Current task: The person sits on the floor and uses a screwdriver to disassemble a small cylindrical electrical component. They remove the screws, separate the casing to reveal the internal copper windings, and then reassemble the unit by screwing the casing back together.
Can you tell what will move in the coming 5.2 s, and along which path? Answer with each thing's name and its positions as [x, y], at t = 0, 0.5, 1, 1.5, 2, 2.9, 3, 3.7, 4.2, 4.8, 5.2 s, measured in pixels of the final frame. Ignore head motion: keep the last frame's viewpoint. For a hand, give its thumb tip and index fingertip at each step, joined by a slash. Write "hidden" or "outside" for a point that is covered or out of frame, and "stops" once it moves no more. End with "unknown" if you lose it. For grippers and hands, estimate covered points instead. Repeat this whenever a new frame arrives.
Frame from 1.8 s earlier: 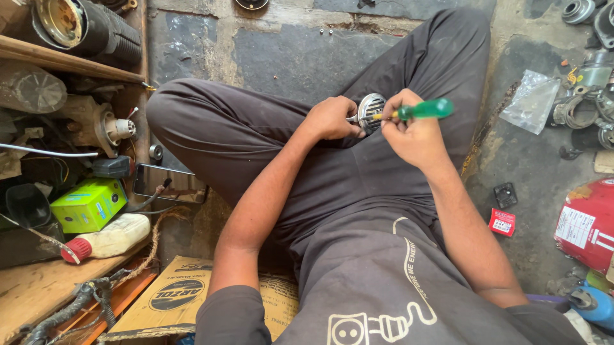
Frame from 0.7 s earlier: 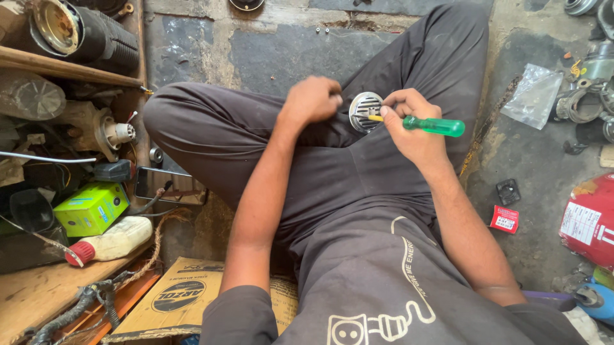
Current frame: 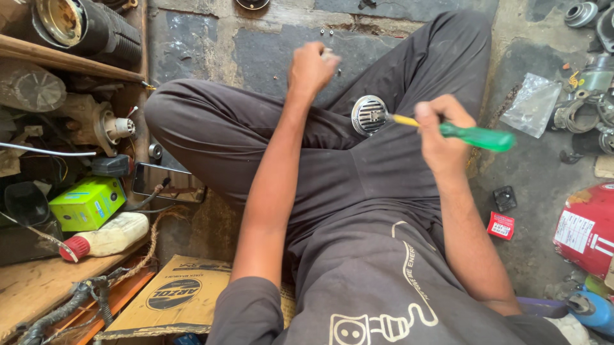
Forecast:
green-handled screwdriver: [445, 129] [438, 129] [427, 125] [416, 120] [393, 103] [390, 109] [387, 110] [387, 108] [386, 107] [385, 118] [385, 118]
chrome slotted horn cover: [369, 115] [381, 94] [385, 118] [375, 124] [362, 108] [361, 113] [358, 116] [359, 109] [360, 106] [362, 116] [361, 109]
black round horn housing: [367, 117] [379, 96] [383, 119] [373, 125] [360, 109] [358, 114] [356, 117] [357, 110] [358, 107] [360, 117] [358, 111]
small silver spanner: [328, 54] [354, 87] [353, 101] [346, 102] [341, 103] [338, 108] [336, 110] hidden hidden hidden hidden
left hand: [340, 60]/[327, 58] [377, 97]/[367, 86] [352, 106]/[363, 96] [352, 118]/[354, 119] [335, 105]/[343, 103] [333, 108]/[338, 109] [334, 110]/[337, 112] [342, 107]/[339, 104] [346, 103]/[338, 99] [350, 111]/[344, 109] [349, 108]/[338, 104]
right hand: [422, 104]/[423, 116] [410, 111]/[420, 129] [392, 118]/[395, 115] [383, 122]/[403, 128] [367, 101]/[369, 100] [367, 94]/[372, 106] [365, 97]/[367, 105] [367, 89]/[373, 103] [367, 86]/[370, 99] [365, 100]/[376, 103] [367, 112]/[382, 108]

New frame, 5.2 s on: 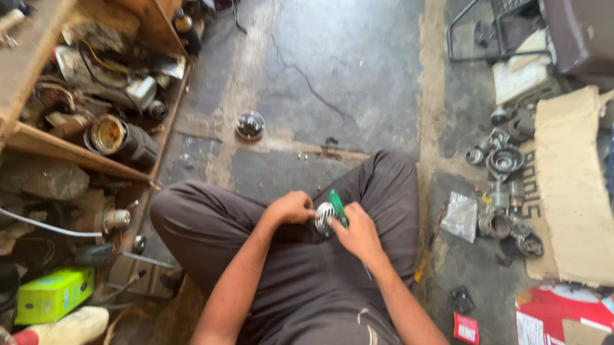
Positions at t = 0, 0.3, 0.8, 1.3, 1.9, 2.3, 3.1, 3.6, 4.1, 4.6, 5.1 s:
green-handled screwdriver: [345, 224] [345, 224] [345, 225] [344, 228] [361, 218] [379, 214] [361, 219] [355, 214] [356, 210] stops
left hand: [318, 216]/[308, 213] [319, 212]/[319, 215] [319, 210]/[324, 215] [324, 208]/[324, 213] [321, 222]/[319, 220] [320, 221]/[318, 223] [329, 223]/[323, 213] [333, 229]/[319, 217] stops
right hand: [330, 219]/[342, 216] [331, 224]/[342, 216] [330, 230]/[340, 216] [328, 231]/[340, 219] [360, 210]/[359, 210] [383, 215]/[424, 197] [368, 221]/[382, 217] [361, 215]/[380, 215] [360, 222]/[365, 202] [354, 209]/[363, 197] [365, 203]/[376, 200]

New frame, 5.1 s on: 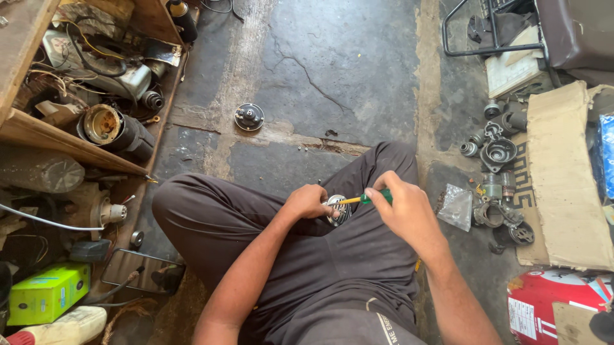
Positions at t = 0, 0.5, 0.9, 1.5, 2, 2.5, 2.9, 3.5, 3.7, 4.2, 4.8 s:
green-handled screwdriver: [363, 198] [364, 193] [365, 204] [366, 205] [371, 199] [373, 202] [372, 206] [362, 162] [346, 144] [345, 132] [345, 132]
left hand: [336, 218]/[322, 205] [336, 217]/[322, 204] [336, 216]/[322, 204] [334, 217]/[320, 203] [323, 212]/[322, 203] [324, 208]/[324, 200] [321, 207]/[322, 198] [296, 162]/[290, 159] [286, 161]/[283, 156] [295, 164]/[287, 155] [304, 150]/[301, 144]
right hand: [372, 193]/[382, 190] [369, 194]/[372, 178] [344, 201]/[351, 192] [343, 206]/[344, 201] [346, 198]/[349, 199] [347, 203]/[353, 201] [343, 203]/[349, 199] [345, 152]/[347, 146] [344, 147]/[340, 132] [340, 158]/[340, 148] [316, 179]/[313, 175]

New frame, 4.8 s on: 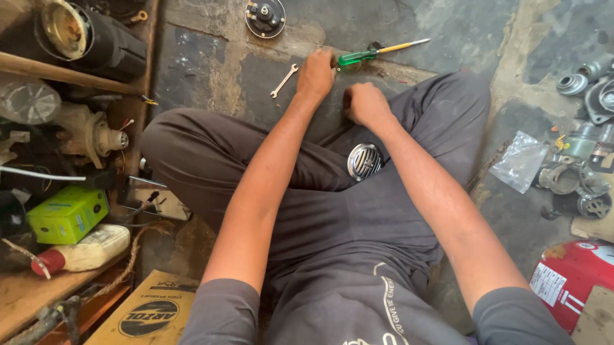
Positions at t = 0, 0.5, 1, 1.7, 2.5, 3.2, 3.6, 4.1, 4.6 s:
chrome slotted horn cover: [365, 162] [365, 162] [363, 163] [354, 153] [345, 102] [361, 74] [361, 76] [357, 82] [357, 87]
black round horn housing: [363, 164] [363, 164] [360, 164] [352, 154] [341, 102] [338, 95] [329, 96] [326, 97] [340, 99]
round horn diaphragm disc: hidden hidden hidden hidden hidden [339, 92] [329, 93] [326, 95] [338, 100]
small screws and nuts: [337, 69] [360, 68] [361, 66] [361, 66] [361, 66] hidden hidden hidden hidden
left hand: [336, 65]/[334, 56] [357, 63]/[364, 53] [356, 75]/[356, 70] [348, 72]/[345, 72] [338, 74]/[361, 78] [320, 70]/[346, 67] [308, 73]/[335, 71] [306, 74]/[334, 71] [319, 74]/[343, 73]
right hand: [347, 108]/[343, 102] [367, 62]/[365, 48] [352, 183]/[361, 138] [348, 174]/[361, 132] [339, 127]/[354, 78] [350, 101]/[371, 45] [349, 97]/[365, 47] [340, 87]/[355, 45] [330, 129]/[340, 82]

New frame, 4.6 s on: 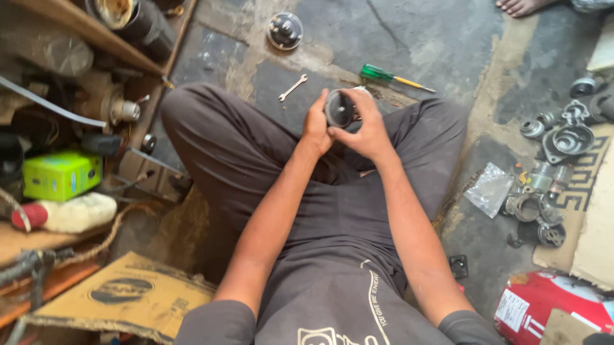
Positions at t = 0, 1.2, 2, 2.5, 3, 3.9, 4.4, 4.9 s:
black round horn housing: [341, 109] [391, 91] [386, 99] [352, 111] [349, 114] [344, 107] stops
round horn diaphragm disc: [339, 109] [385, 90] [381, 98] [350, 111] [352, 113] [382, 97] [389, 98] [388, 100]
left hand: [324, 87]/[345, 89] [401, 341]/[455, 331] [343, 84]/[360, 92] [342, 84]/[363, 89] [343, 91]/[356, 92] [327, 83]/[355, 92] [324, 83]/[356, 93] [319, 81]/[353, 94]
right hand: [330, 131]/[343, 91] [377, 98]/[396, 80] [363, 109]/[388, 84] [337, 126]/[358, 96] [340, 128]/[361, 90] [405, 94]/[389, 83] [416, 92]/[384, 86] [414, 93]/[390, 88]

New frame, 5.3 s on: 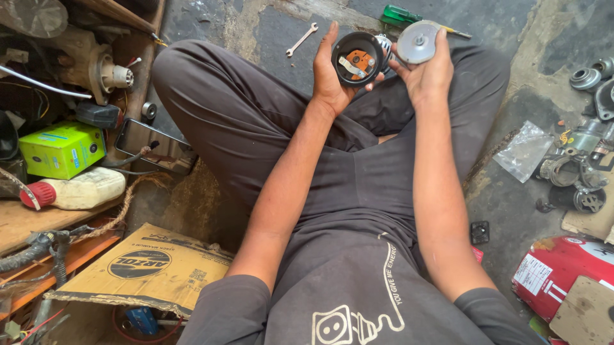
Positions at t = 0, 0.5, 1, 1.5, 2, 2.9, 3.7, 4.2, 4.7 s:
black round horn housing: [358, 59] [339, 52] [343, 48] [275, 40] [336, 67] [345, 65] [371, 50] [367, 55] [361, 57]
round horn diaphragm disc: [419, 42] [421, 17] [418, 27] [415, 24] [411, 29] stops
left hand: [329, 25]/[373, 41] [311, 31]/[346, 33] [317, 30]/[351, 25] [247, 25]/[276, 16] [308, 36]/[327, 35] [319, 38]/[350, 36] [341, 52]/[357, 50] [328, 206]/[349, 214] [352, 186]/[376, 206]
right hand: [450, 20]/[416, 18] outside/[410, 3] [417, 13]/[439, 11] [404, 18]/outside [300, 67]/[300, 43] [317, 79]/[322, 61] [391, 39]/[373, 36] [390, 43]/[376, 40] [384, 46]/[370, 40]

